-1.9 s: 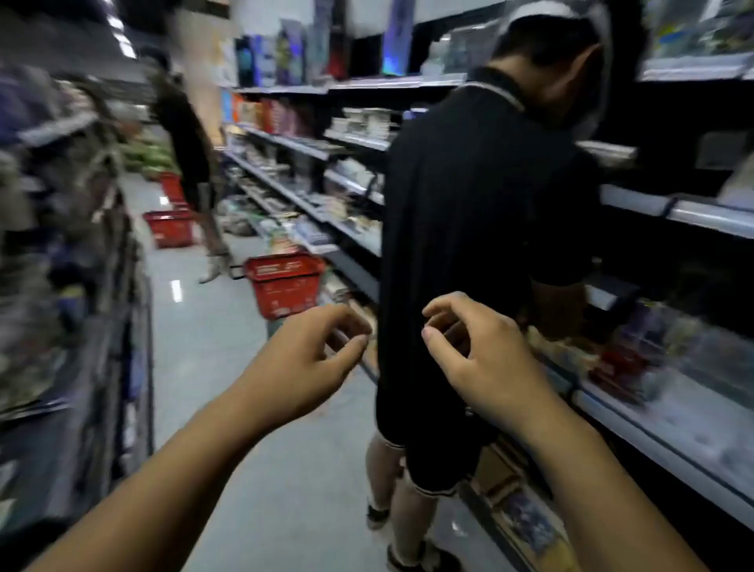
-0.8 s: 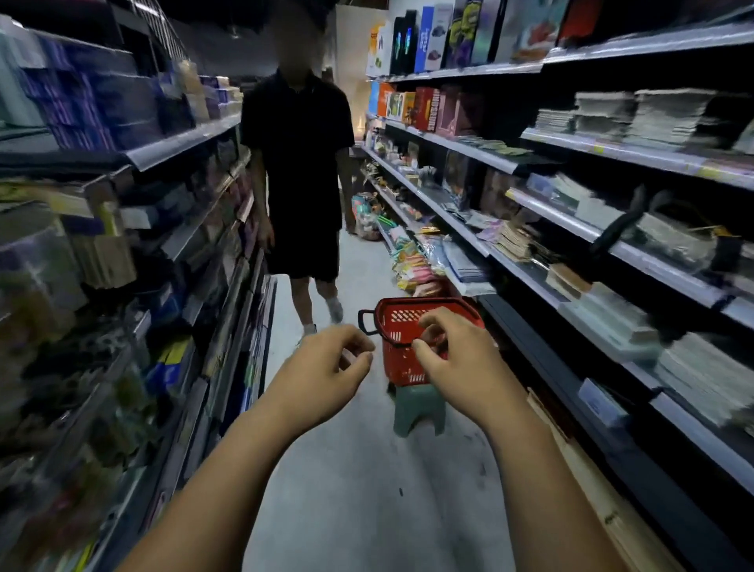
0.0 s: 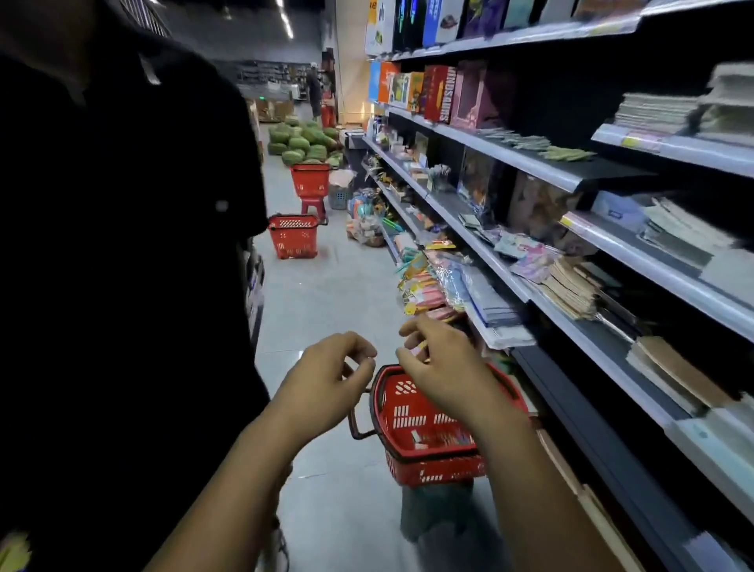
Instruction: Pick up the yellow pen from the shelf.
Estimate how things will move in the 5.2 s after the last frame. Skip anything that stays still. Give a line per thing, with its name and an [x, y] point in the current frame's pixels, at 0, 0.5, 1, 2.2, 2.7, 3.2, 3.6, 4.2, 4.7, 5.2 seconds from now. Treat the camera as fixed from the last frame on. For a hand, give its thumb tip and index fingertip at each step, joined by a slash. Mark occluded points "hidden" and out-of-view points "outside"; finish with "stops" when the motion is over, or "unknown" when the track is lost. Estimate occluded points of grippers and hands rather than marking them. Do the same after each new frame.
left hand: [371, 358]/[376, 358] [342, 270]/[345, 271] [265, 224]/[267, 224] [443, 145]/[446, 145] [517, 138]/[521, 138] [570, 145]/[572, 144] [563, 155]/[573, 149] [564, 156]/[569, 147] [571, 154]/[573, 148] [571, 153]/[573, 144]
right hand: [398, 348]/[399, 334] [356, 262]/[355, 258] [285, 224]/[285, 220] [449, 145]/[455, 144] [528, 139]/[532, 138] [575, 152]/[583, 152] [575, 152]/[582, 153] [576, 152]/[585, 152] stops

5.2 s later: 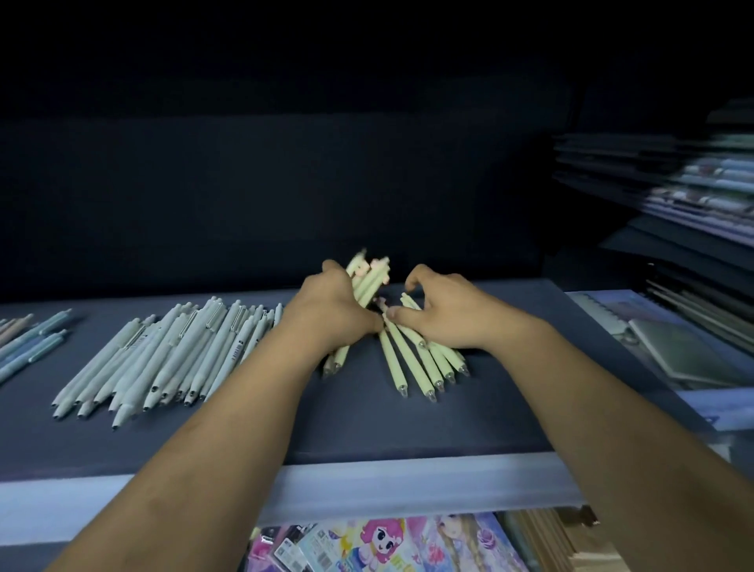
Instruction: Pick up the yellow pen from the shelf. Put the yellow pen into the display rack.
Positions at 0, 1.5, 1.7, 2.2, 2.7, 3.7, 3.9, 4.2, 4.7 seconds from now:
bunch of yellow pens: [359, 297] [354, 282] [334, 279] [340, 281] [363, 258] hidden hidden hidden hidden
left hand: [380, 316]/[344, 288] [382, 314]/[384, 299] [374, 300]/[373, 274] [373, 307]/[374, 298] [393, 310]/[387, 290] unknown
right hand: [385, 307]/[407, 294] [314, 245]/[325, 207] [302, 262]/[317, 215] [303, 269]/[317, 223] [333, 216]/[350, 202] unknown

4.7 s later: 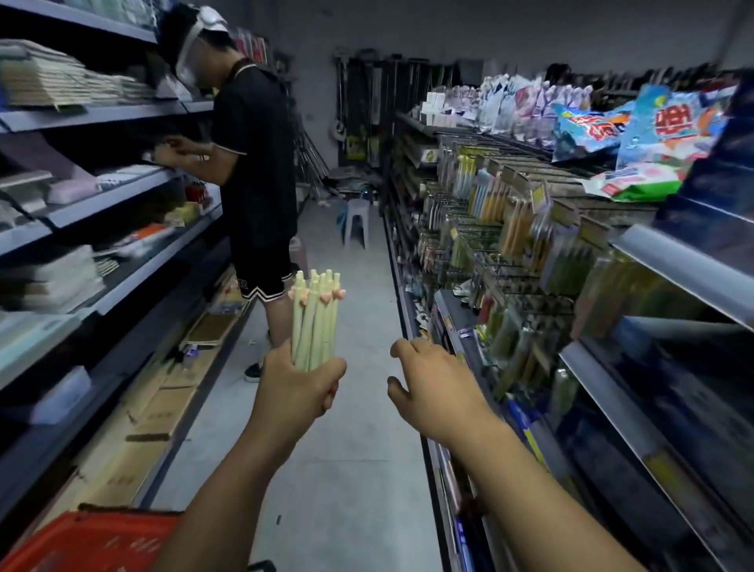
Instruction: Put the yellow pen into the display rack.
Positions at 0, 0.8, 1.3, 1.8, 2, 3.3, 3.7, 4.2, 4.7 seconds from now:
bunch of yellow pens: [313, 328] [355, 207] [353, 177] [340, 160] [339, 159] [270, 154] [255, 157] [234, 165] [229, 164]
yellow pen: hidden hidden hidden hidden hidden hidden [255, 153] [233, 158] [226, 160]
left hand: [338, 362]/[328, 366] [365, 221]/[360, 219] [362, 185]/[356, 187] [347, 167]/[345, 167] [346, 163]/[344, 167] [277, 156]/[278, 157] [261, 158]/[262, 160] [242, 165]/[240, 170] [234, 163]/[235, 168]
right hand: [389, 373]/[396, 354] [382, 220]/[386, 215] [370, 188]/[370, 185] [356, 168]/[356, 165] [355, 166]/[355, 164] [275, 154]/[274, 154] [256, 152]/[256, 153] [232, 157]/[234, 157] [226, 161]/[229, 161]

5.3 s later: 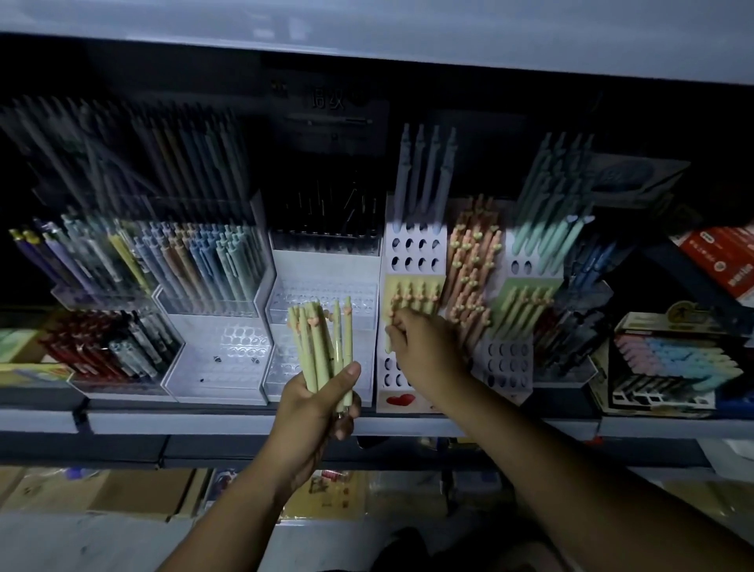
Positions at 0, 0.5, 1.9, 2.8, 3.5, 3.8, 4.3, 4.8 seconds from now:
bunch of yellow pens: [320, 353] [334, 352] [320, 362] [332, 369] [332, 369] [336, 368] [329, 368] [321, 370]
yellow pen: hidden hidden [416, 323] [405, 332] [400, 328] stops
yellow pen: hidden hidden hidden hidden hidden [369, 356] [436, 315] [417, 327]
left hand: [358, 364]/[345, 376] [371, 367]/[366, 382] [352, 379]/[354, 393] [367, 389]/[358, 394] [363, 390]/[359, 399] [368, 389]/[364, 400] [353, 382]/[361, 400] [346, 379]/[355, 397]
right hand: [390, 323]/[399, 337] [393, 327]/[392, 337] [417, 324]/[418, 324] [403, 332]/[406, 345] [395, 352]/[386, 351] [370, 357]/[366, 362] [442, 312]/[436, 318] [420, 319]/[420, 331]

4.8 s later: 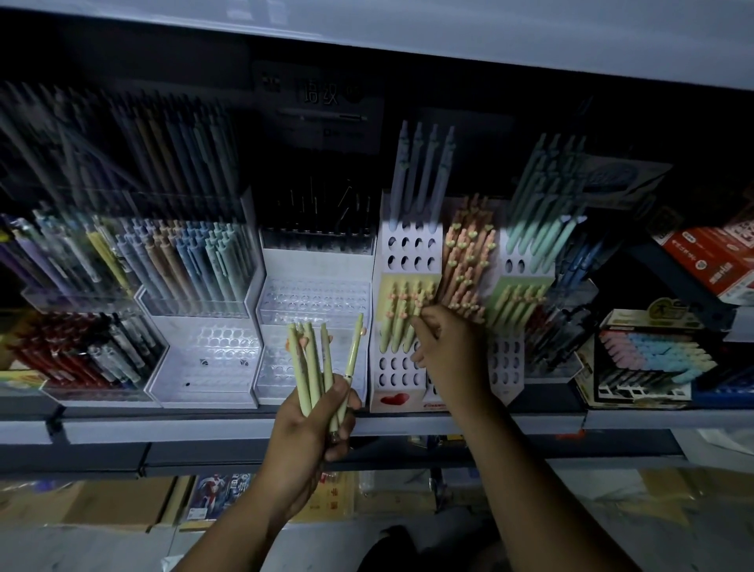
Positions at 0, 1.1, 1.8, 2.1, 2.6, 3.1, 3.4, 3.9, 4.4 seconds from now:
bunch of yellow pens: [318, 372] [328, 370] [333, 374] [327, 373] [324, 372] [326, 371] [324, 369] [354, 354] [343, 354]
yellow pen: hidden hidden [443, 314] [438, 317] [424, 330] [423, 329] [437, 314] [408, 327] [398, 331]
left hand: [344, 380]/[353, 398] [352, 380]/[360, 392] [365, 390]/[363, 399] [359, 388]/[356, 389] [356, 389]/[356, 390] [358, 389]/[358, 390] [359, 385]/[354, 392] [389, 374]/[387, 384] [380, 373]/[380, 383]
right hand: [416, 318]/[416, 330] [418, 340]/[409, 345] [444, 309]/[443, 328] [430, 318]/[438, 333] [416, 326]/[429, 331] [415, 328]/[423, 329] [435, 311]/[443, 323] [406, 330]/[401, 334] [398, 322]/[398, 326]

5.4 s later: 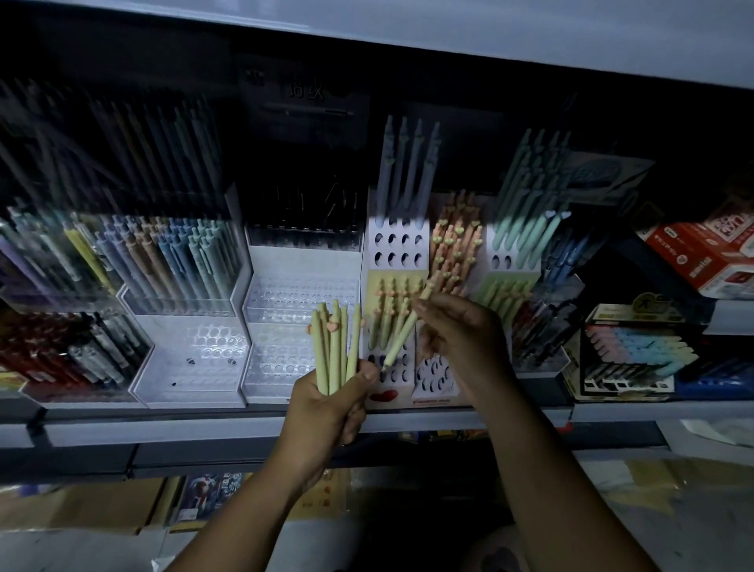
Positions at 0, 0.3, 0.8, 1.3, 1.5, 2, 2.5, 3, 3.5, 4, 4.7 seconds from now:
bunch of yellow pens: [335, 353] [329, 350] [323, 350] [320, 353] [315, 353] [313, 361] [298, 364] [295, 361] [305, 359] [318, 365] [317, 367]
yellow pen: [408, 326] [426, 315] [411, 327] [410, 325] [409, 326] hidden hidden hidden hidden hidden hidden
yellow pen: hidden hidden hidden hidden hidden [340, 350] [385, 326] [377, 337] [374, 339] [375, 342] hidden
left hand: [370, 369]/[369, 381] [361, 362]/[351, 389] [352, 358]/[353, 374] [348, 363]/[352, 379] [342, 360]/[348, 380] [340, 365]/[345, 397] [327, 371]/[329, 393] [313, 363]/[329, 381] [326, 366]/[338, 387] [341, 375]/[352, 395] [345, 378]/[349, 393]
right hand: [418, 306]/[412, 307] [430, 305]/[434, 308] [410, 317]/[416, 321] [412, 320]/[415, 322] [423, 317]/[430, 292] [356, 339]/[346, 344] [394, 317]/[390, 320] [375, 337]/[374, 346] [373, 333]/[374, 347] [377, 343]/[380, 363] [398, 331]/[392, 338]

